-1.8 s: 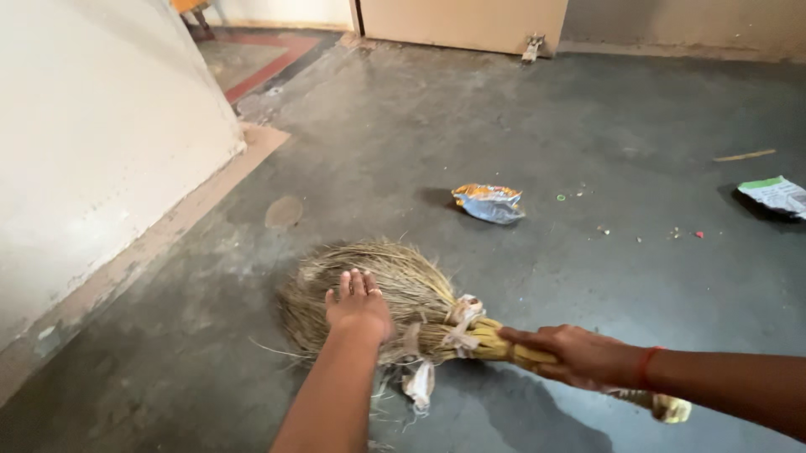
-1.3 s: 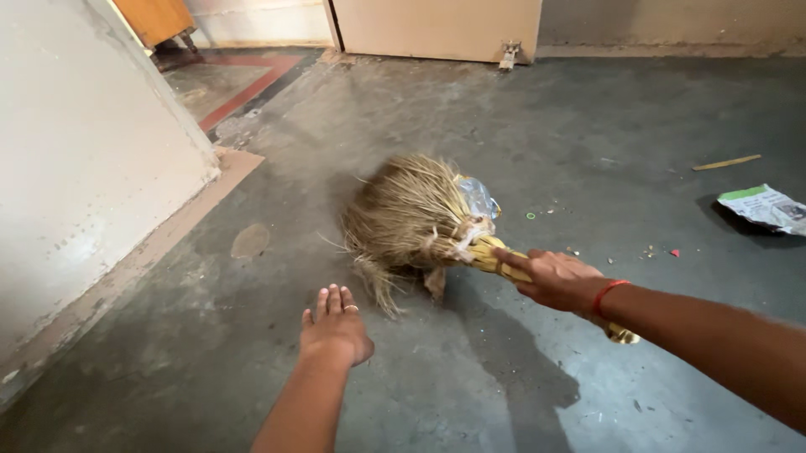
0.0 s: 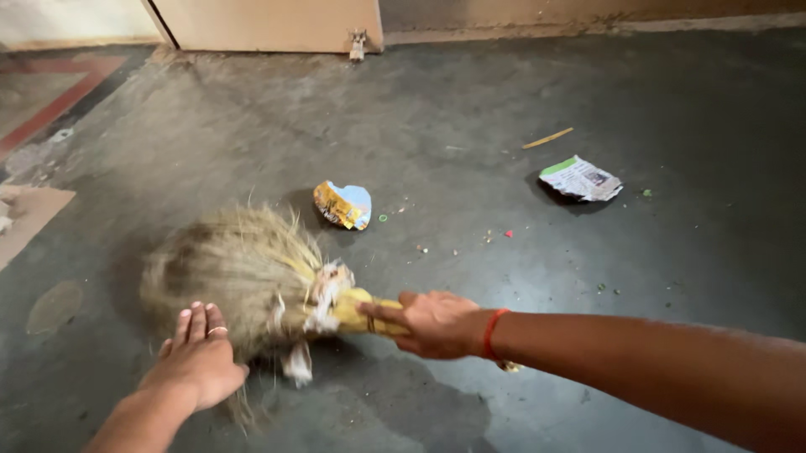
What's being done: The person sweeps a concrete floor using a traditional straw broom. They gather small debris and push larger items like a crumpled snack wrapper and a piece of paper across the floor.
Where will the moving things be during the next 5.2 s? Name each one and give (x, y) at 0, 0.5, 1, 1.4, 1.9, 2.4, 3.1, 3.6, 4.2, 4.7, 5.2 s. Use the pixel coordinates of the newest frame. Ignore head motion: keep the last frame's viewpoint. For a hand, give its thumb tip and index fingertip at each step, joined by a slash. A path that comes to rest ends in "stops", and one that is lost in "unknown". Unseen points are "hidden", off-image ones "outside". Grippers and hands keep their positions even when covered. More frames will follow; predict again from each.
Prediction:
straw broom: (317, 305) (395, 290) (409, 239) (473, 342) (420, 229) (416, 311) (394, 225) (464, 279) (479, 216) (597, 173) outside
yellow and silver snack wrapper: (343, 205) (343, 195) (379, 140) (377, 155) stops
left hand: (239, 365)/(210, 305) (304, 326)/(287, 269) (346, 267)/(334, 204) (308, 289)/(293, 232) (305, 297)/(288, 240) (296, 276)/(269, 216) (318, 278)/(299, 215) (359, 263)/(334, 201) (389, 252)/(362, 185) (436, 250)/(413, 179) (540, 267)/(526, 193)
right hand: (400, 344)/(358, 307) (468, 334)/(431, 298) (484, 296)/(444, 256) (594, 362)/(531, 339) (502, 263)/(458, 236) (522, 329)/(465, 307) (473, 265)/(430, 234) (556, 324)/(506, 288) (568, 279)/(563, 217) (676, 281)/(707, 255) outside

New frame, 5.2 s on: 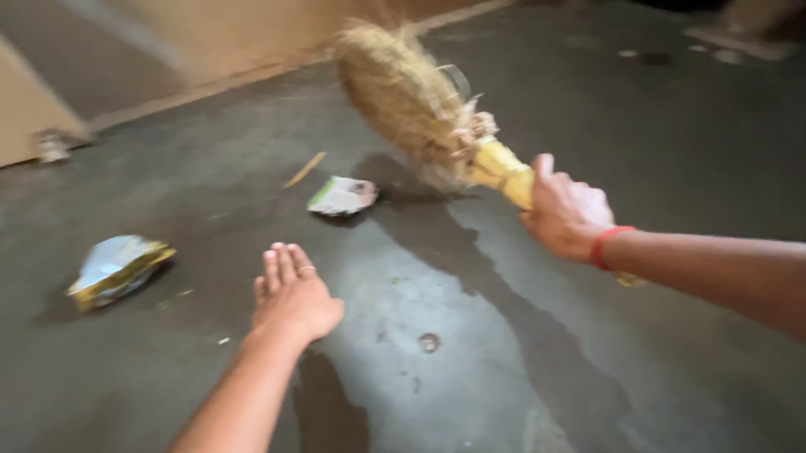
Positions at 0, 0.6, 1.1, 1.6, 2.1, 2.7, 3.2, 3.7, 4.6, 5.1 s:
straw broom: (466, 143) (477, 231) (408, 277) (386, 219) (420, 209) (285, 201) (423, 179) (307, 237) (353, 261) (371, 247)
newspaper scrap with green edge: (343, 196) (343, 196) (295, 209) (242, 237) (242, 238) (214, 245) (219, 244) (210, 252) (216, 250) (216, 250)
thin wooden stick: (305, 170) (305, 170) (305, 170) (305, 170) (305, 170) (179, 222) stops
left hand: (331, 303)/(288, 243) (401, 284)/(363, 226) (373, 281)/(336, 225) (333, 265)/(296, 209) (314, 293)/(286, 240) (276, 292)/(242, 243) (276, 306)/(243, 258) (271, 303)/(240, 256) (283, 297)/(253, 243) (330, 312)/(291, 255)
right hand: (530, 214)/(547, 179) (545, 306)/(527, 249) (450, 366)/(445, 309) (436, 345)/(436, 261) (432, 291)/(443, 234) (344, 285)/(333, 218) (431, 237)/(443, 197) (349, 310)/(339, 254) (390, 369)/(385, 299) (412, 349)/(407, 279)

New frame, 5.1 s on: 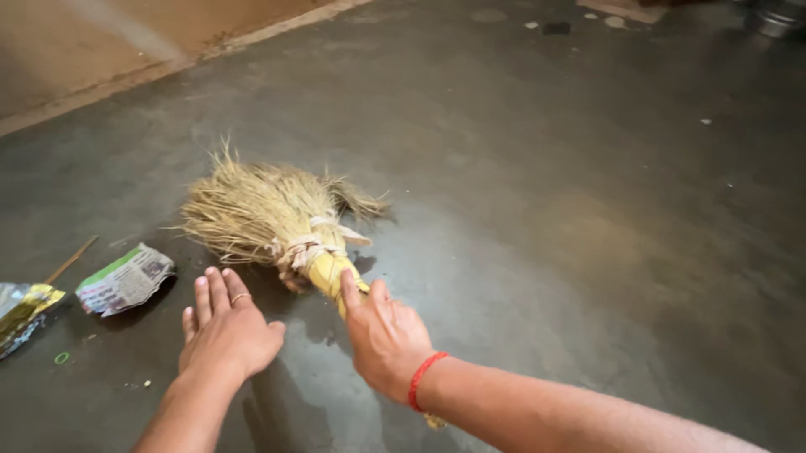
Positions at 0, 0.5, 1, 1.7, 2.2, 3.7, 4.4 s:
straw broom: (310, 245) (474, 232) (456, 277) (611, 297) (611, 261) (654, 279) (796, 336)
left hand: (277, 323)/(222, 269) (349, 309)/(311, 247) (416, 300)/(386, 230) (529, 283)/(519, 213) (528, 292)/(516, 221) (565, 297)/(559, 228) (578, 319)/(562, 249)
right hand: (371, 343)/(355, 272) (503, 341)/(508, 268) (527, 407)/(503, 314) (659, 452)/(653, 351) (647, 394)/(646, 306) (714, 420)/(703, 328) outside

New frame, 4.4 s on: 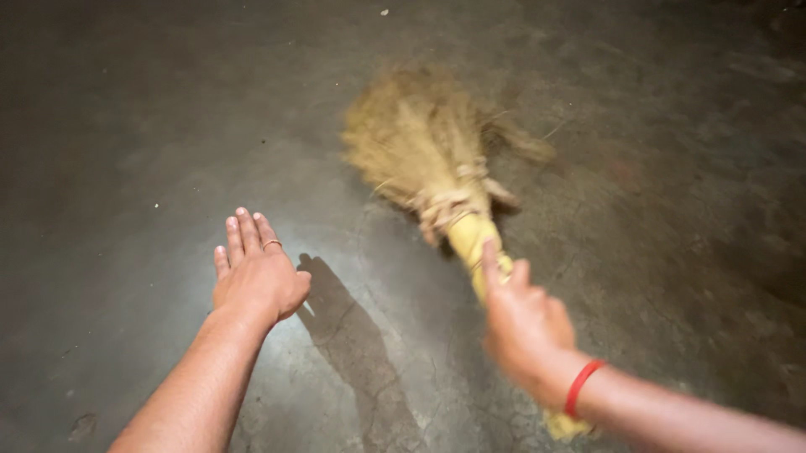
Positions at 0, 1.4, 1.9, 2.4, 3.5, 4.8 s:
straw broom: (451, 201) (309, 207) (287, 231) (353, 179) (322, 166) (236, 228)
left hand: (296, 277)/(252, 215) (264, 283)/(205, 224) (258, 288)/(199, 225) (254, 289)/(196, 230) (178, 303)/(111, 244) (151, 330)/(76, 283)
right hand: (505, 335)/(497, 244) (367, 290)/(339, 233) (312, 294)/(343, 259) (360, 243)/(384, 175) (331, 227)/(355, 167) (269, 294)/(274, 227)

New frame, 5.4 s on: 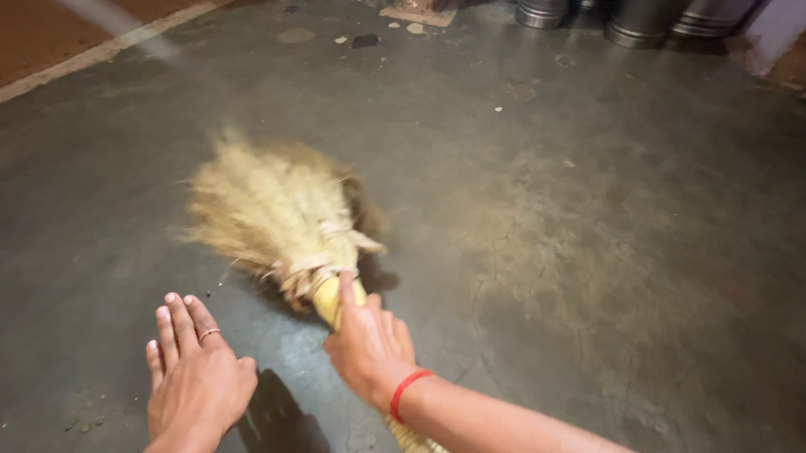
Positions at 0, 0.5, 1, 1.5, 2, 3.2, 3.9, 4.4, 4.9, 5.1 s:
straw broom: (317, 267) (275, 330) (86, 387) (263, 273) outside outside outside outside (43, 326) (24, 346)
left hand: (245, 359)/(184, 296) (185, 416)/(108, 359) outside outside outside outside outside outside outside outside
right hand: (335, 345)/(351, 270) (300, 403)/(307, 332) outside/(147, 369) (261, 328)/(286, 292) outside outside outside outside (70, 385)/(103, 345) (43, 402)/(80, 358)

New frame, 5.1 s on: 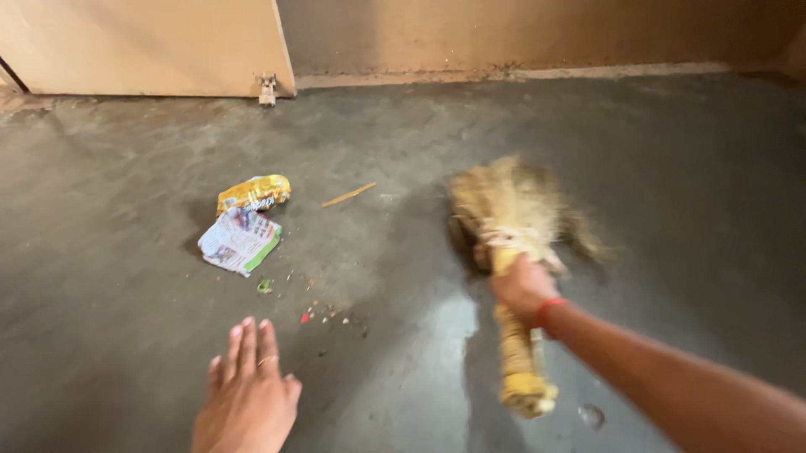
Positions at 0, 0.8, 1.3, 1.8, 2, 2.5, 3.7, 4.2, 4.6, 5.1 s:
straw broom: (511, 242) (421, 202) (507, 215) (393, 221) (421, 186) (481, 192) (512, 141) (398, 173) (417, 161) (370, 178)
left hand: (288, 377)/(257, 325) (329, 309)/(297, 264) (410, 281)/(378, 242) (349, 275)/(321, 239) (358, 258)/(330, 222) (365, 253)/(335, 217) (352, 212)/(315, 177) (367, 201)/(335, 171) (372, 192)/(342, 161) (356, 205)/(324, 176)
right hand: (497, 280)/(519, 271) (426, 261)/(434, 220) (510, 256)/(528, 226) (406, 262)/(414, 239) (433, 228)/(438, 204) (475, 225)/(495, 210) (502, 164)/(516, 162) (408, 209)/(413, 179) (424, 195)/(434, 171) (400, 217)/(398, 191)

